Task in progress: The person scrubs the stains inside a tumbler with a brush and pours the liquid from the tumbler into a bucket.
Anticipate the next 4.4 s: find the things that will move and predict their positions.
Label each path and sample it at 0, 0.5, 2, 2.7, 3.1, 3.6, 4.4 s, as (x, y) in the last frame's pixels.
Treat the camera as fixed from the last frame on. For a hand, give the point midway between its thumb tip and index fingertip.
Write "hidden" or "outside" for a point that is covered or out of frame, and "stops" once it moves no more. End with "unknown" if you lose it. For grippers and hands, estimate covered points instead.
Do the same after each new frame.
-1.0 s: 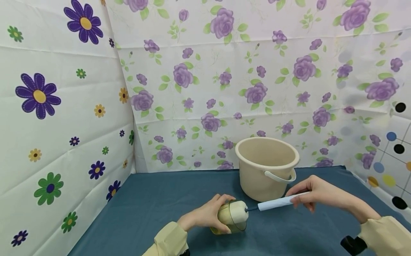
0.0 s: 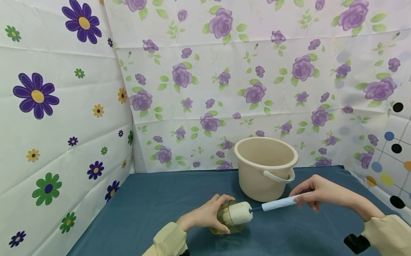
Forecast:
sponge brush with light blue handle: (265, 206) (268, 210) (268, 203) (271, 205) (273, 208) (272, 212) (267, 205)
right hand: (289, 195) (292, 198) (293, 192) (296, 193) (298, 196) (297, 199) (292, 194)

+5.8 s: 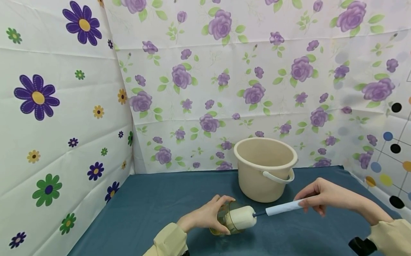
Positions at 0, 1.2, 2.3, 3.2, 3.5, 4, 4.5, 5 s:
sponge brush with light blue handle: (270, 211) (265, 208) (267, 208) (264, 213) (262, 211) (262, 208) (263, 207) (266, 209)

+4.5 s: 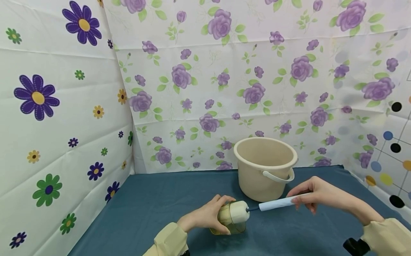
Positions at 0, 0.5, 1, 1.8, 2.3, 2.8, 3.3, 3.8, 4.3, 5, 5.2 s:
sponge brush with light blue handle: (263, 206) (266, 208) (267, 211) (267, 213) (266, 210) (265, 206) (268, 206) (270, 209) (268, 213) (264, 209) (264, 209)

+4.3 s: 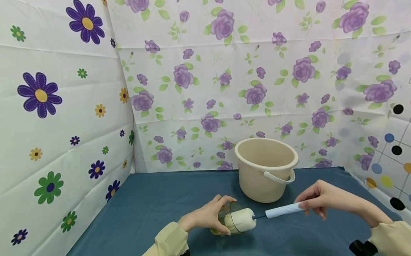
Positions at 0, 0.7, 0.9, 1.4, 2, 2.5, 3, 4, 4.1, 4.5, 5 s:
sponge brush with light blue handle: (269, 213) (265, 210) (265, 209) (267, 207) (269, 210) (271, 213) (270, 209) (276, 205) (278, 205) (291, 205) (305, 208)
right hand: (294, 201) (290, 200) (290, 199) (292, 197) (294, 199) (296, 201) (296, 197) (302, 194) (304, 195) (318, 196) (331, 200)

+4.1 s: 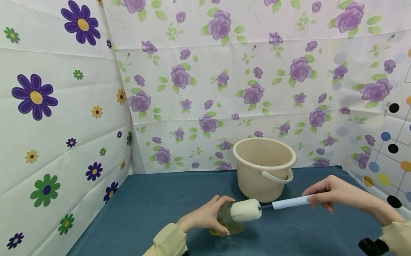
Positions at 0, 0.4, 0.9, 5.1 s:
sponge brush with light blue handle: (276, 205) (289, 205) (303, 207) (322, 214)
right hand: (302, 194) (316, 195) (328, 199) (335, 235)

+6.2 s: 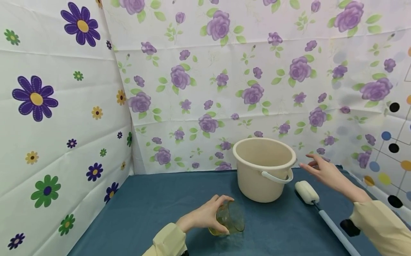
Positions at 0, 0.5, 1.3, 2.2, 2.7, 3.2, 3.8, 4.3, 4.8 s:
yellowish glass tumbler: (229, 219) (228, 218) (227, 217) (220, 171) (224, 150) (234, 149) (242, 139) (241, 145) (226, 151)
left hand: (229, 212) (229, 212) (228, 210) (219, 163) (223, 146) (233, 144) (247, 139) (240, 142) (224, 149)
right hand: (299, 159) (286, 152) stops

